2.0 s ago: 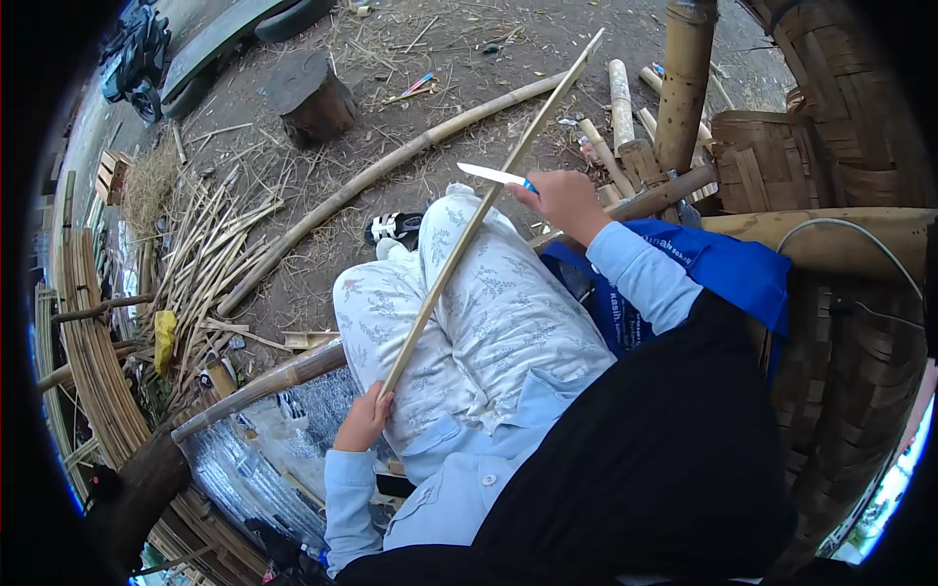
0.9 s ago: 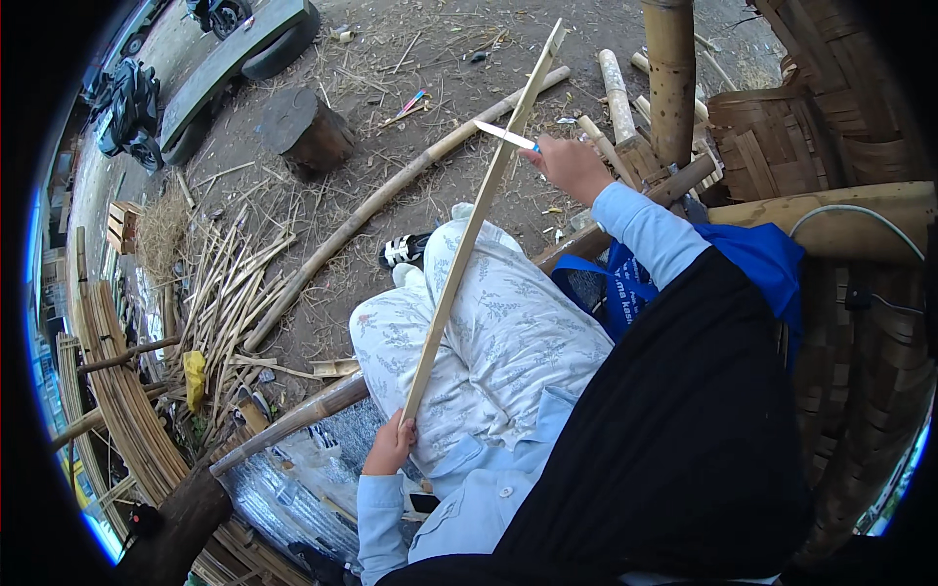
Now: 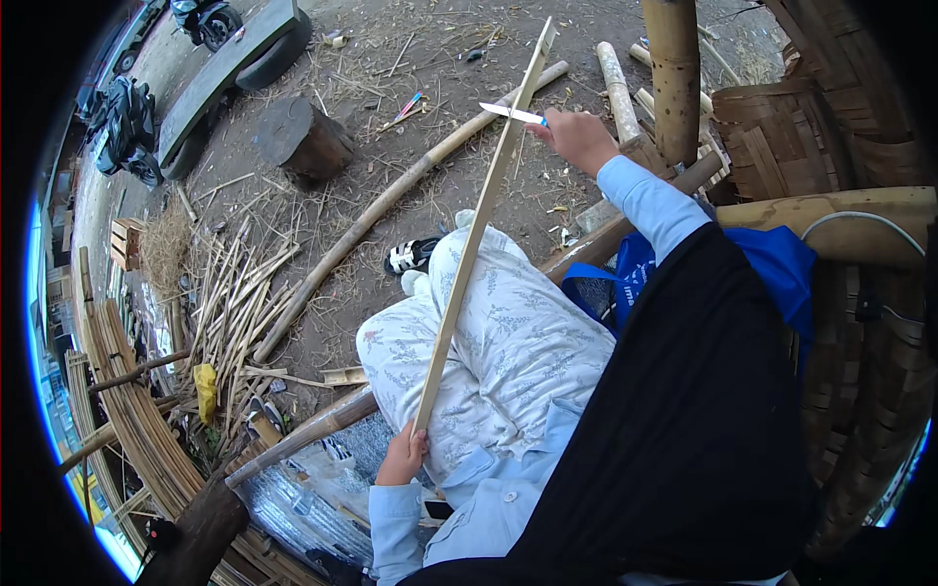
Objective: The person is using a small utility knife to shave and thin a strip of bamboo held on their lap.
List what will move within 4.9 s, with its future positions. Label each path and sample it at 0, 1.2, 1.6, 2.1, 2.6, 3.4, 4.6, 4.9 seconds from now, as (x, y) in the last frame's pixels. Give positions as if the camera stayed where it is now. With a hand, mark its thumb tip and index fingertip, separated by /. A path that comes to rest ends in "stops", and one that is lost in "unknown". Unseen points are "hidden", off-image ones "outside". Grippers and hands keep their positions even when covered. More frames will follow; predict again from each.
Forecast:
long flat bamboo strip: (471, 252) (461, 253) (456, 235) (456, 282) (451, 324) (432, 372) (471, 328) (475, 324)
small knife with blue handle: (533, 119) (520, 77) (502, 56) (531, 68) (597, 141) (593, 135) (591, 100) (590, 100)
left hand: (420, 433)/(422, 435) (417, 433)/(425, 438) (420, 426)/(428, 435) (399, 473)/(403, 478) (402, 444)/(379, 435) (428, 410)/(412, 391) (446, 404)/(435, 389) (447, 404)/(438, 388)
right hand: (527, 128)/(552, 129) (522, 82)/(543, 84) (507, 58)/(531, 60) (534, 81)/(561, 87) (588, 146)/(607, 156) (590, 142)/(614, 144) (588, 117)/(611, 114) (592, 109)/(615, 111)

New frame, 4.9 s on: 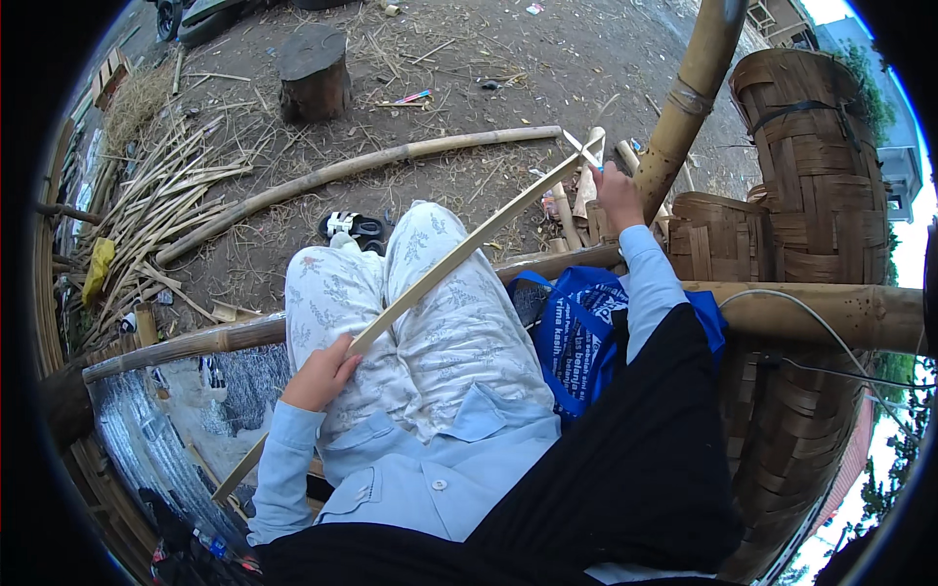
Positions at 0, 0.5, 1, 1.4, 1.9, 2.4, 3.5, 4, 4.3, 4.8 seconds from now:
long flat bamboo strip: (416, 292) (417, 287) (400, 294) (382, 304) (364, 317) (357, 313) (388, 288) stops
small knife with blue handle: (591, 158) (584, 150) (513, 171) (527, 153) (488, 195) (480, 180) (490, 219) (495, 212) (478, 224) (519, 205)
left hand: (359, 359)/(354, 341) (353, 363)/(345, 355) (310, 414)/(305, 410) (296, 435)/(291, 430) (274, 456)/(264, 436) (402, 319)/(375, 274) (405, 275)/(402, 289) stops
right hand: (589, 165)/(604, 175) (583, 154)/(598, 167) (515, 178)/(538, 179) (527, 166)/(550, 168) (490, 207)/(515, 208) (480, 194)/(505, 201) (484, 232)/(507, 238) (489, 229)/(515, 231) (481, 235)/(509, 235) (522, 207)/(544, 216)

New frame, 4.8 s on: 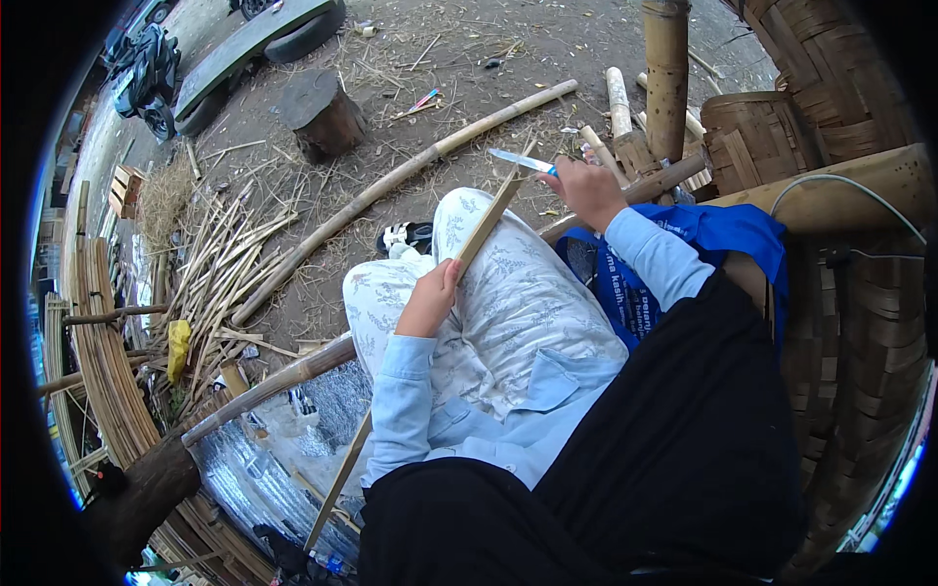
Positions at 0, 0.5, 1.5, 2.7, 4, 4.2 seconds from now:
long flat bamboo strip: (446, 283) (438, 287) (408, 349) (501, 276) (499, 317) (497, 318)
small knife with blue handle: (539, 167) (604, 139) (569, 125) (517, 261) (523, 302) (521, 299)
left hand: (453, 262)/(456, 276) (439, 248)/(454, 279) (383, 410)/(350, 393) (504, 303)/(478, 313) (500, 340)/(479, 361) (498, 337)/(483, 360)
right hand: (543, 168)/(568, 170) (603, 124)/(599, 153) (571, 127)/(549, 142) (519, 270)/(545, 275) (517, 318)/(549, 322) (516, 309)/(552, 313)

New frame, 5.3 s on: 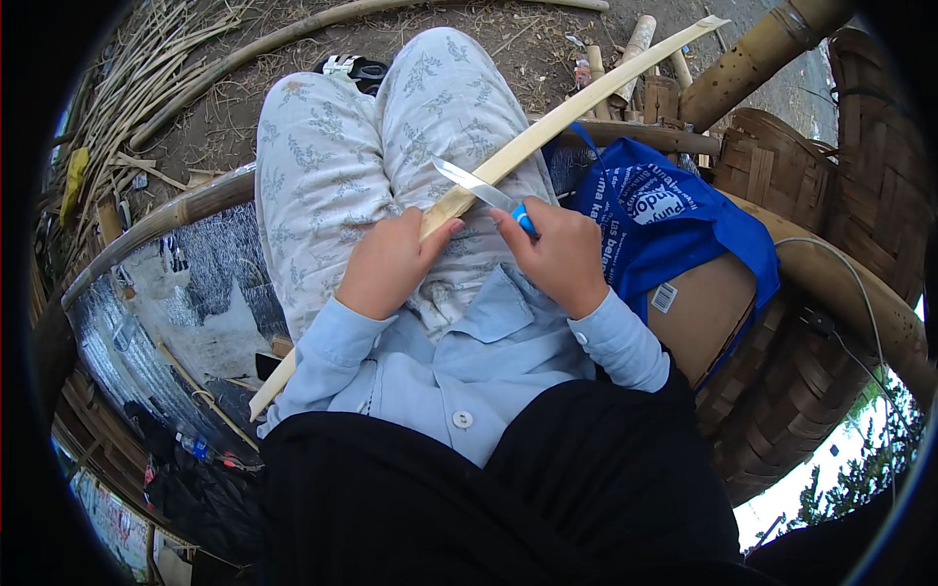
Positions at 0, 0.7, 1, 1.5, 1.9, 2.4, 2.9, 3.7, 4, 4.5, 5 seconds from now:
long flat bamboo strip: (459, 199) (464, 195) (463, 193) (465, 194) (466, 195) (473, 181) (469, 186) (464, 166) (460, 156) (467, 151) (470, 140)
small knife with blue handle: (503, 202) (520, 192) (504, 200) (563, 152) (546, 159) (591, 126) (575, 139) (581, 101) (616, 79) (659, 61) (619, 47)
left hand: (453, 226)/(414, 240) (456, 228)/(413, 238) (457, 226)/(416, 240) (461, 230)/(415, 236) (457, 234)/(413, 239) (450, 221)/(413, 240) (448, 223)/(412, 238) (423, 216)/(395, 238) (409, 209)/(388, 239) stops
right hand: (514, 202)/(548, 224) (509, 208)/(543, 226) (505, 203)/(538, 213) (539, 174)/(571, 195) (546, 167)/(575, 187) (575, 138)/(597, 161) (570, 142)/(595, 158) (611, 98)/(619, 114) (614, 86)/(622, 102) (646, 58)/(644, 86) (632, 49)/(635, 73)

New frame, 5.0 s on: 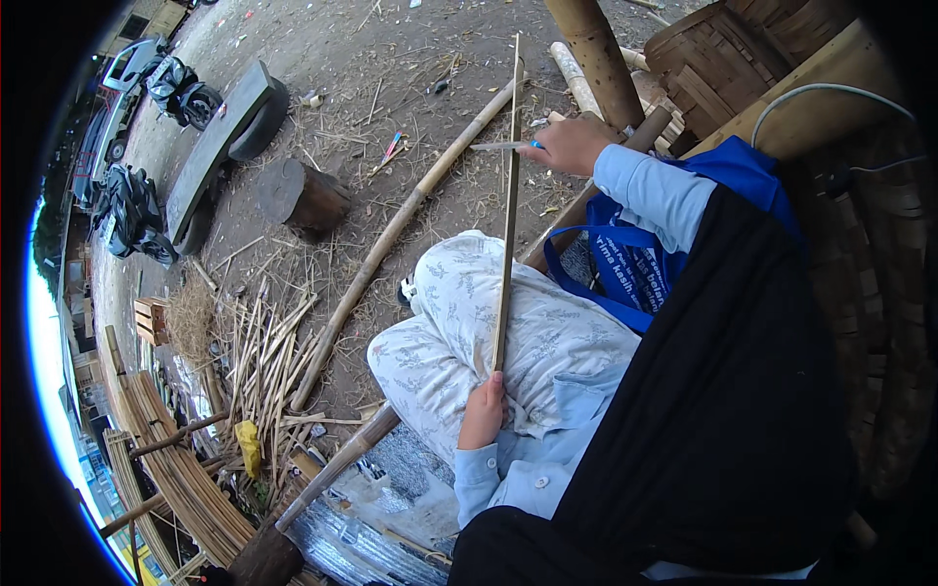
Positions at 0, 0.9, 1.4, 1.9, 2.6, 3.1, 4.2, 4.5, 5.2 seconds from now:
long flat bamboo strip: (504, 300) (473, 295) (481, 309) (488, 335) (514, 323) (512, 317) (514, 321) (514, 325) (514, 308)
small knife with blue handle: (523, 145) (512, 85) (533, 78) (518, 276) (543, 259) (530, 244) (540, 262) (539, 228) (550, 132)
left hand: (494, 370)/(503, 397) (448, 446)/(457, 466) (457, 472)/(467, 488) (495, 377)/(493, 394) (520, 359)/(505, 375) stops
right hand: (528, 140)/(554, 144) (507, 88)/(537, 94) (532, 81)/(563, 93) (512, 285)/(548, 285) (541, 272)/(572, 268) (528, 255)/(555, 243) (534, 265)/(563, 253) (537, 244)/(566, 233) (545, 161)/(574, 160)

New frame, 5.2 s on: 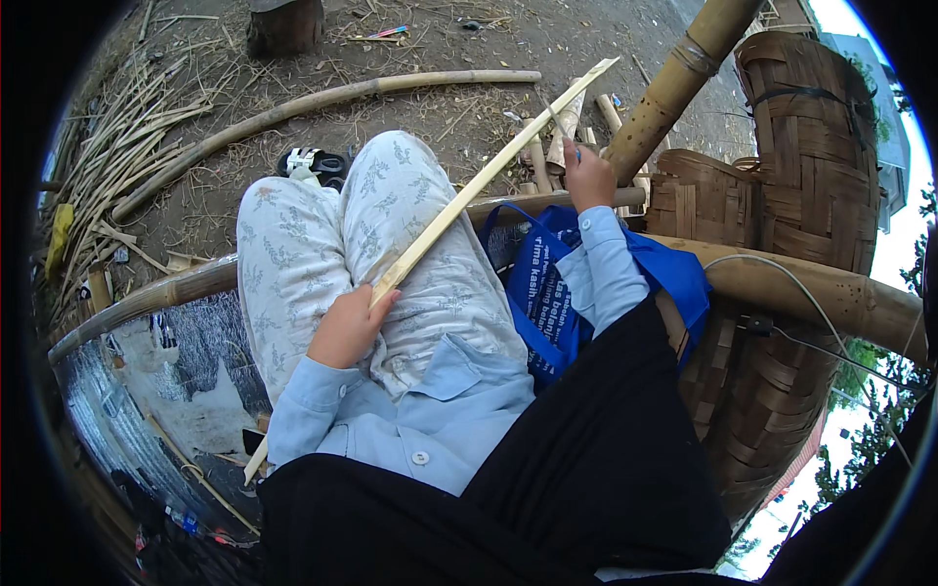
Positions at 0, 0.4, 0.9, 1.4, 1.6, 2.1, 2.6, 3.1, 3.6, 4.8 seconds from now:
long flat bamboo strip: (424, 245) (423, 239) (416, 232) (334, 233) (289, 255) (374, 205) (405, 245) (403, 254) (406, 253) (412, 246)
small knife with blue handle: (567, 136) (579, 127) (553, 133) (495, 168) (522, 196) (542, 150) (468, 231) (455, 235) (503, 183) (473, 217)
left hand: (398, 295)/(371, 311) (387, 294)/(365, 315) (378, 286)/(367, 308) (320, 317)/(322, 328) (287, 342)/(300, 359) (341, 285)/(330, 300) (378, 307)/(341, 310) (360, 322)/(339, 316) (360, 321)/(340, 317) (354, 330)/(336, 321)
right hand: (546, 151)/(559, 169) (571, 126)/(569, 151) (550, 119)/(544, 147) (509, 163)/(472, 202) (546, 194)/(496, 233) (562, 149)/(516, 172) (462, 224)/(467, 248) (453, 237)/(480, 252) (496, 191)/(520, 212) (469, 221)/(497, 222)

